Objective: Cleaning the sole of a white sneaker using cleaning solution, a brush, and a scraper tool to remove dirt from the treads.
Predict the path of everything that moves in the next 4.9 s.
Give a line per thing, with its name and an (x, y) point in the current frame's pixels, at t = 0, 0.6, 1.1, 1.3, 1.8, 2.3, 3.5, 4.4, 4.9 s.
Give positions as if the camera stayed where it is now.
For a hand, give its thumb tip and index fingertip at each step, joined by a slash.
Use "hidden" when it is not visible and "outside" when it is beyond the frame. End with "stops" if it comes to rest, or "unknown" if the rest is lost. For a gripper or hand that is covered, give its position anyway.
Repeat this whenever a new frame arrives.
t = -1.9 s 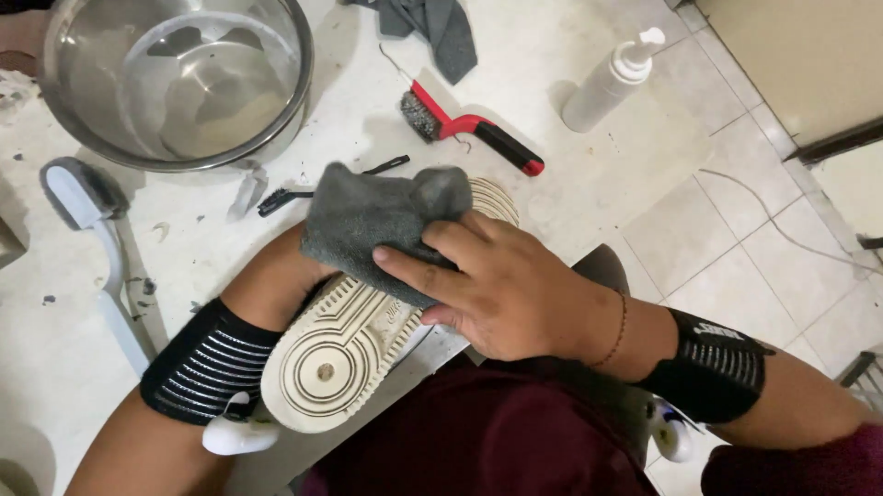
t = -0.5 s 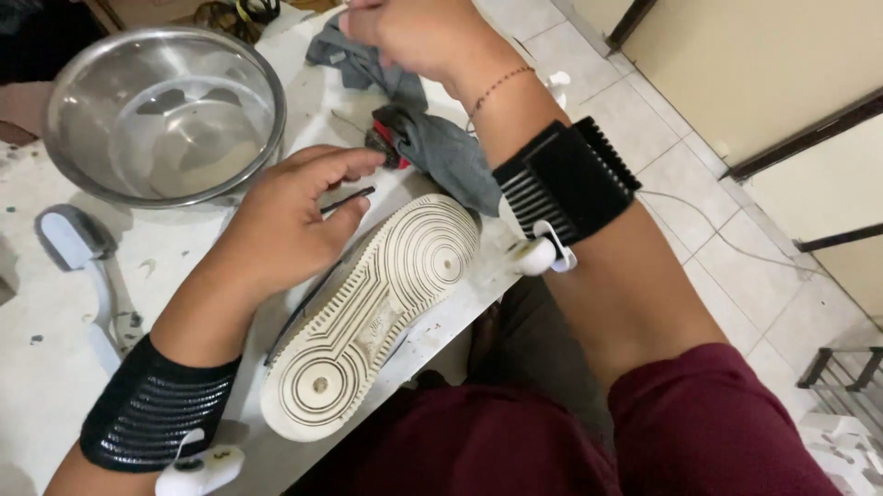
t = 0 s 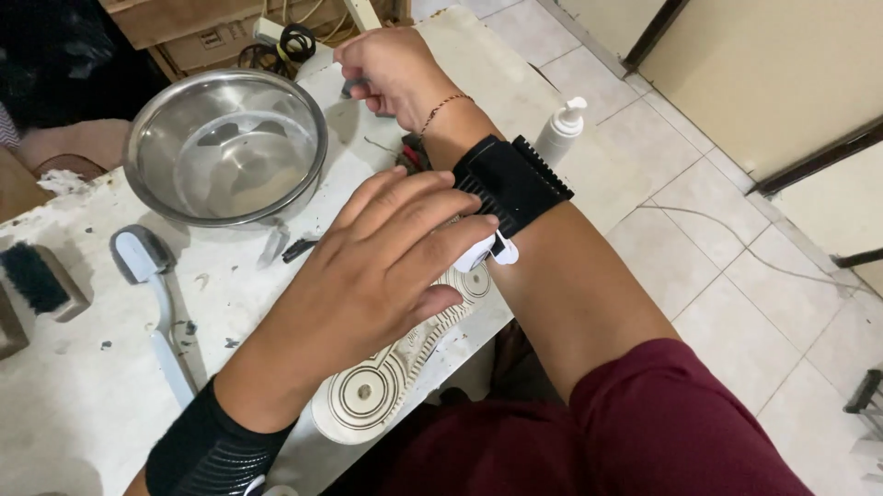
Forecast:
white sneaker: (403, 344) (403, 344) (403, 344) (403, 344) (403, 344) (405, 326) (395, 321) stops
gray cloth: (466, 176) (466, 176) (466, 176) (466, 176) (466, 176) (466, 176) (485, 126) (461, 130) (470, 149)
red and black scrub brush: (413, 154) (413, 154) (413, 154) (413, 154) (413, 154) (413, 154) (413, 154) (413, 154) (449, 155)
left hand: (452, 290)/(488, 223) (448, 275)/(488, 223) (441, 274)/(479, 227) (438, 265)/(479, 226) (431, 295)/(492, 220) (436, 287)/(425, 233) (416, 272)/(438, 238) stops
right hand: (349, 66)/(337, 59) (332, 84)/(315, 76) (327, 101)/(321, 93) (326, 97)/(317, 89) (330, 85)/(337, 82) (429, 54)/(421, 62) (462, 185)/(446, 161) (497, 153)/(480, 141) (472, 170)/(472, 166)

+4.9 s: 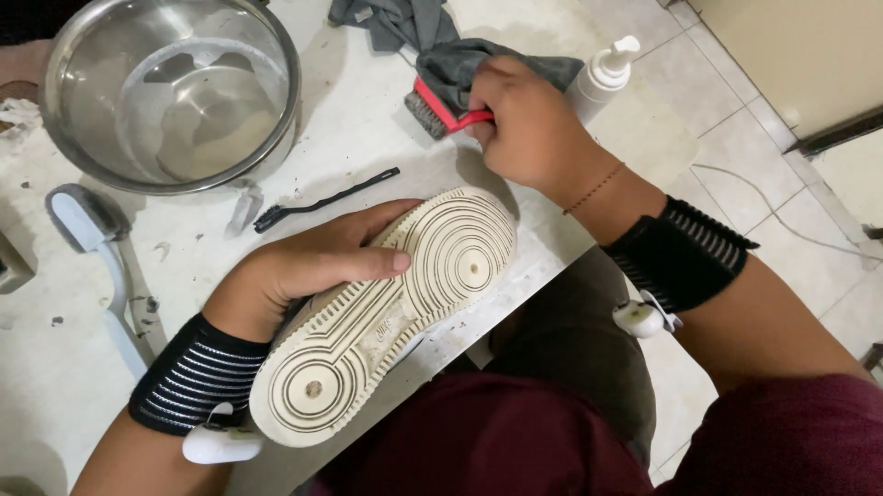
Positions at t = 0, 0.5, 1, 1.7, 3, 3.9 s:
white sneaker: (384, 317) (391, 318) (381, 319) (371, 329) (381, 332) (372, 333)
red and black scrub brush: (455, 118) (572, 149) (426, 164) (239, 327) (183, 380) (136, 430)
left hand: (407, 263)/(441, 211) (408, 264)/(440, 209) (398, 207)/(452, 209) (387, 215)/(445, 220) (402, 218)/(448, 227) (404, 223)/(439, 247)
right hand: (485, 123)/(485, 118) (557, 213)/(533, 181) (504, 216)/(481, 187) (419, 275)/(385, 282) (450, 266)/(410, 269) (435, 301)/(367, 300)

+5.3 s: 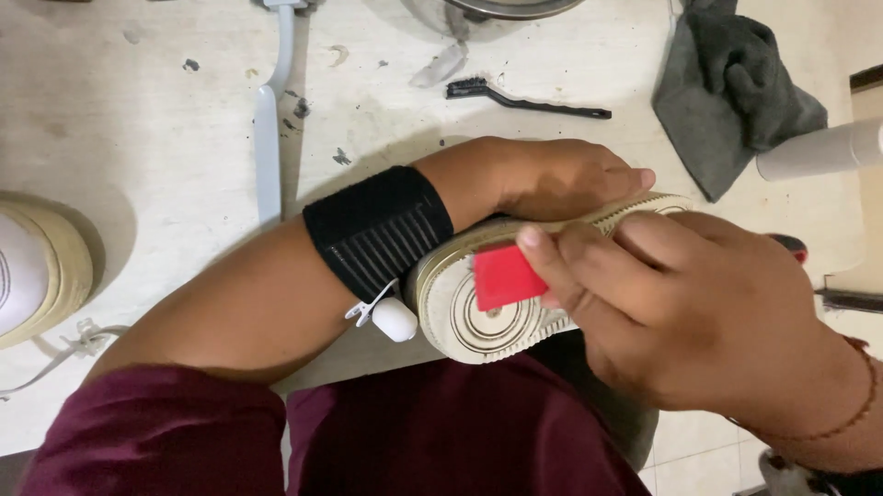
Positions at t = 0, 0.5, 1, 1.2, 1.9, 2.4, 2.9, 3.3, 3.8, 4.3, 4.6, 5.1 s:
white sneaker: (538, 276) (545, 278) (545, 278) (547, 280) (545, 280) (555, 268) (584, 199) (591, 188) (602, 190) (595, 195) (595, 195) (587, 195)
red and black scrub brush: (521, 273) (609, 299) (567, 321) (566, 330) (594, 315) (735, 168) (673, 58) stops
white foam pump bottle: (822, 149) (822, 149) (822, 149) (822, 149) (822, 149) (822, 149) (822, 149) (822, 149) (749, 184) (773, 184) outside (684, 174)
left hand: (661, 179)/(609, 233) (659, 177)/(629, 218) (661, 180)/(630, 210) (657, 180)/(628, 213) (662, 180)/(629, 215) (685, 170)/(656, 181) (652, 70)/(642, 94) (641, 54)/(627, 64) (652, 52)/(638, 57) (648, 53)/(637, 74) (646, 52)/(630, 57) (648, 53)/(636, 71)
right hand: (610, 281)/(535, 237) (645, 287)/(631, 277) (628, 308)/(594, 279) (624, 317)/(591, 285) (643, 301)/(616, 279) (751, 197)/(755, 152) (786, 64)/outside (833, 152)/outside (741, 200)/(811, 130) (729, 201)/(873, 90) outside (685, 194)/(717, 98)

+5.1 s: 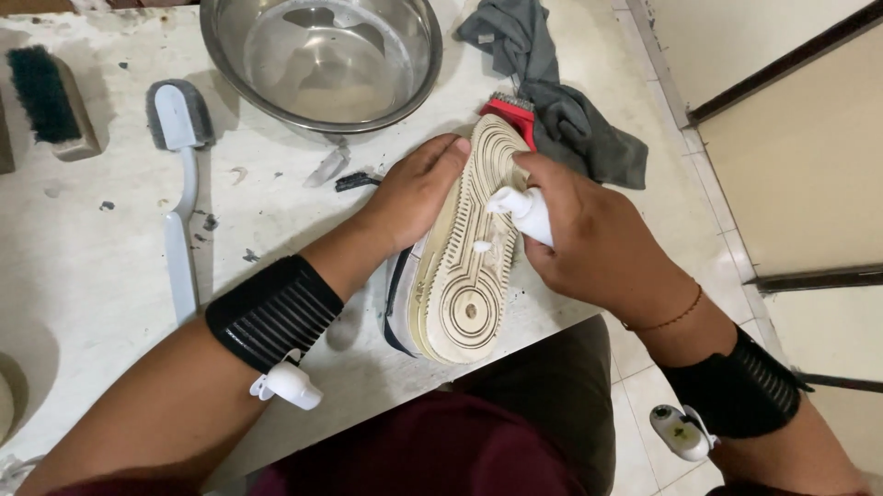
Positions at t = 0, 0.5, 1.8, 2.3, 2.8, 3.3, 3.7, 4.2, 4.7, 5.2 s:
white sneaker: (462, 245) (468, 244) (465, 246) (464, 248) (461, 251) (454, 257) (449, 258) (455, 262) stops
red and black scrub brush: (519, 120) (519, 120) (527, 127) (551, 186) (501, 268) (495, 259) (475, 291) (495, 226) (521, 183) (517, 254)
white foam pump bottle: (533, 215) (605, 165) (690, 154) stops
left hand: (464, 138)/(478, 145) (463, 136)/(479, 139) (464, 126)/(470, 136) (458, 131)/(464, 141) (475, 128)/(478, 141) (474, 136)/(484, 153) (470, 148)/(479, 151) (471, 150)/(486, 163) (470, 151)/(485, 153) (476, 146)/(490, 170)
right hand: (530, 231)/(522, 160) (576, 188)/(616, 110) (537, 162)/(535, 127) (561, 151)/(577, 183) (513, 207)/(553, 230) (508, 193)/(541, 213) (485, 211)/(518, 243) (517, 166)/(542, 200) (531, 147)/(566, 178) (519, 212)/(559, 225)

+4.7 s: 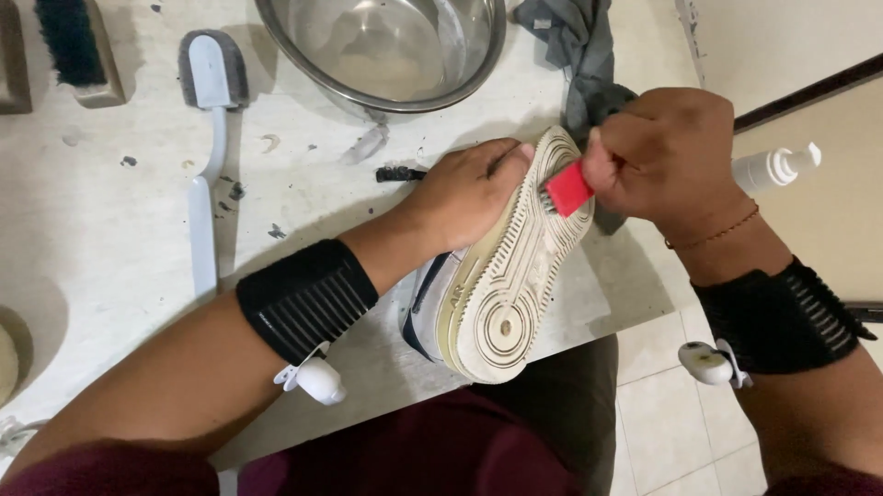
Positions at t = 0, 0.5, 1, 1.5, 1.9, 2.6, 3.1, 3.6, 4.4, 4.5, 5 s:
white sneaker: (502, 259) (500, 261) (499, 265) (498, 268) (496, 268) (492, 266) (497, 267) (485, 274) (503, 271) stops
red and black scrub brush: (571, 186) (562, 261) (539, 328) (548, 311) (545, 303) (537, 267) (487, 361) (507, 280) (536, 330) (519, 382) (542, 299)
left hand: (528, 146)/(535, 149) (537, 142)/(540, 168) (539, 147)/(540, 169) (533, 149)/(540, 174) (535, 152)/(540, 175) (534, 153)/(538, 177) (527, 160)/(542, 169) stops
right hand: (593, 149)/(626, 187) (575, 219)/(614, 237) (552, 275)/(590, 284) (555, 256)/(594, 272) (553, 260)/(595, 274) (562, 219)/(599, 248) (522, 272)/(561, 315) (547, 217)/(580, 259) (542, 284)/(588, 310) (529, 312)/(575, 334) (560, 249)/(607, 285)

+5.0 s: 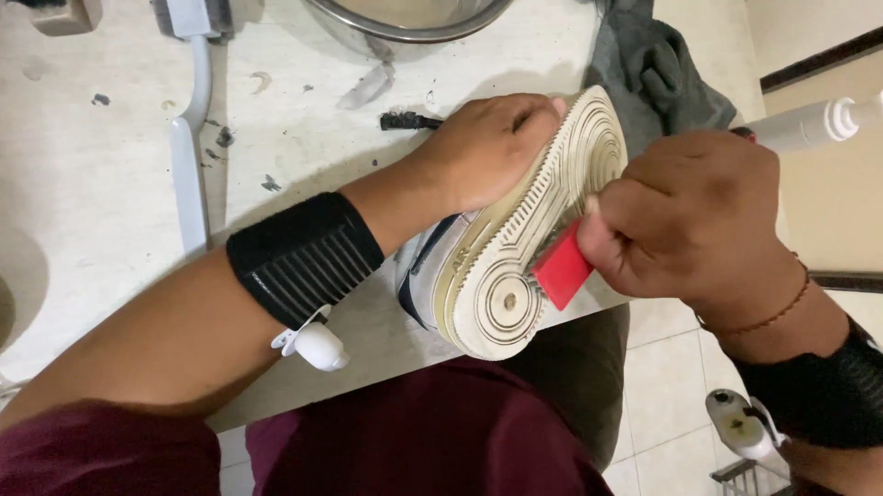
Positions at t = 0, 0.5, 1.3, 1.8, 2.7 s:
red and black scrub brush: (566, 262) (559, 314) (539, 297) (510, 302) (527, 289)
right hand: (590, 206)/(642, 247) (576, 245)/(636, 289) (573, 222)/(630, 264) (545, 230)/(607, 278) (571, 217)/(615, 274)

